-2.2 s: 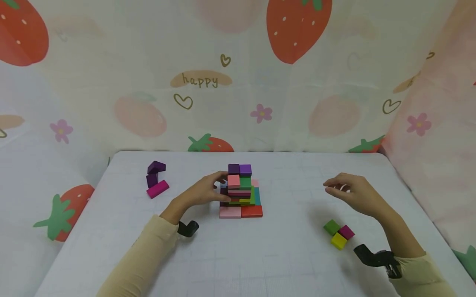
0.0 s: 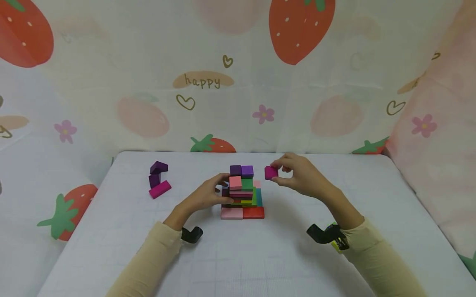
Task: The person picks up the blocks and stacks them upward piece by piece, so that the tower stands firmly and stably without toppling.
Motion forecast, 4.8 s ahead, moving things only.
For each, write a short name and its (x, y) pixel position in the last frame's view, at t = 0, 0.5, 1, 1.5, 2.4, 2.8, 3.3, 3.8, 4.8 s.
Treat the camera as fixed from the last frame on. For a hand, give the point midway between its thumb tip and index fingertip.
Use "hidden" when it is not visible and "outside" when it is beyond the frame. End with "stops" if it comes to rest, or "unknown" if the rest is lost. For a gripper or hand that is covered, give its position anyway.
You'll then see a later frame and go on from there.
magenta cube block: (271, 172) (250, 179) stops
right hand: (267, 174) (246, 181) (245, 184) (244, 182) (233, 175) stops

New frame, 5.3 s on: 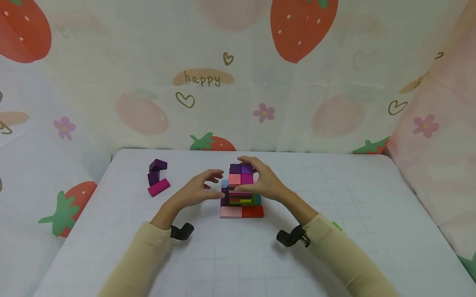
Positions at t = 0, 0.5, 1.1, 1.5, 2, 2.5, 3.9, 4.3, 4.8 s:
left hand: (222, 180) (232, 181) stops
right hand: (234, 172) (240, 173) (242, 180) (242, 180) (242, 181) (241, 183) (241, 183) (241, 183) (245, 182)

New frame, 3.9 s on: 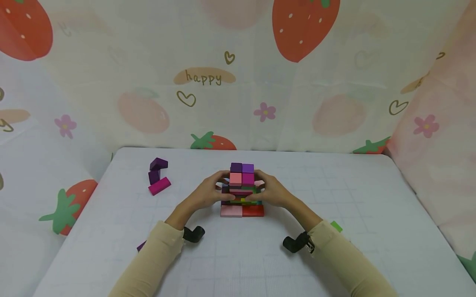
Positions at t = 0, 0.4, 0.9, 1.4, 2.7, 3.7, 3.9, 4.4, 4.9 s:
long magenta block: (160, 186) (160, 186) (160, 186) (160, 186) (160, 186) (160, 186) (160, 185) (161, 184) (168, 192)
left hand: (232, 181) (232, 181) (232, 181) (232, 181) (232, 181) (222, 180) (197, 176) (162, 183) (171, 189)
right hand: (242, 182) (242, 182) (246, 182) (302, 200) (321, 224) (245, 180) stops

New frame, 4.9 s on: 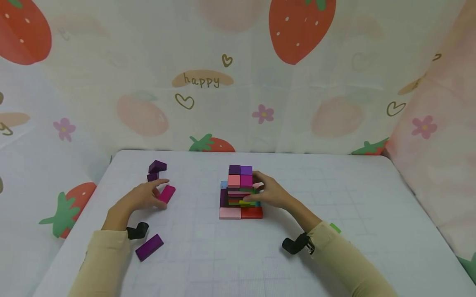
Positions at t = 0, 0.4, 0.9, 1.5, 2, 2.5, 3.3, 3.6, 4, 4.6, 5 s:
long magenta block: (167, 194) (172, 193) (223, 168) (235, 175) stops
long purple block: (150, 247) (150, 247) (150, 247) (150, 247) (150, 247) (152, 247) (161, 248) (187, 208) (238, 166) (248, 173) (248, 174)
left hand: (170, 191) (176, 189) (222, 168) (223, 169) (168, 215) (153, 238) (165, 240) (183, 204) (231, 166) (243, 171) (243, 173)

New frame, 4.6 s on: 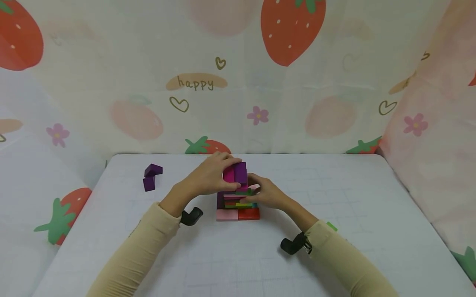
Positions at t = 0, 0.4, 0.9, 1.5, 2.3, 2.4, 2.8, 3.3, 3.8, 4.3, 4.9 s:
long magenta block: (229, 175) (229, 176) (229, 176) (233, 173) (230, 167) (230, 167) (234, 167) (238, 166) stops
long purple block: (240, 174) (241, 175) (241, 176) (242, 174) (248, 180) (248, 180) (245, 180) (241, 181) (239, 182) (240, 182) (236, 179)
right hand: (237, 186) (237, 186) (237, 187) (237, 187) (238, 188) (237, 188) (238, 188) (237, 187) (239, 178) stops

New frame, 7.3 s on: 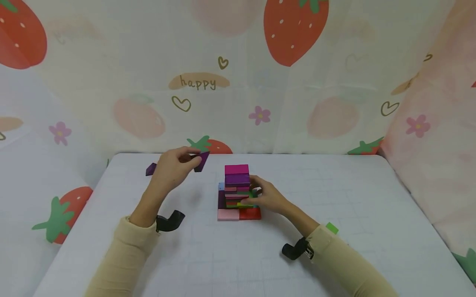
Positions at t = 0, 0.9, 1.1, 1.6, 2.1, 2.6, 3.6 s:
dark purple triangular block: (201, 161) (231, 171) stops
dark purple triangular block: (151, 169) (151, 169) (151, 169) (151, 169) (159, 169) (160, 170) (164, 173)
left hand: (199, 156) (231, 167) (232, 167) (170, 148) (158, 168) (162, 173) (167, 173)

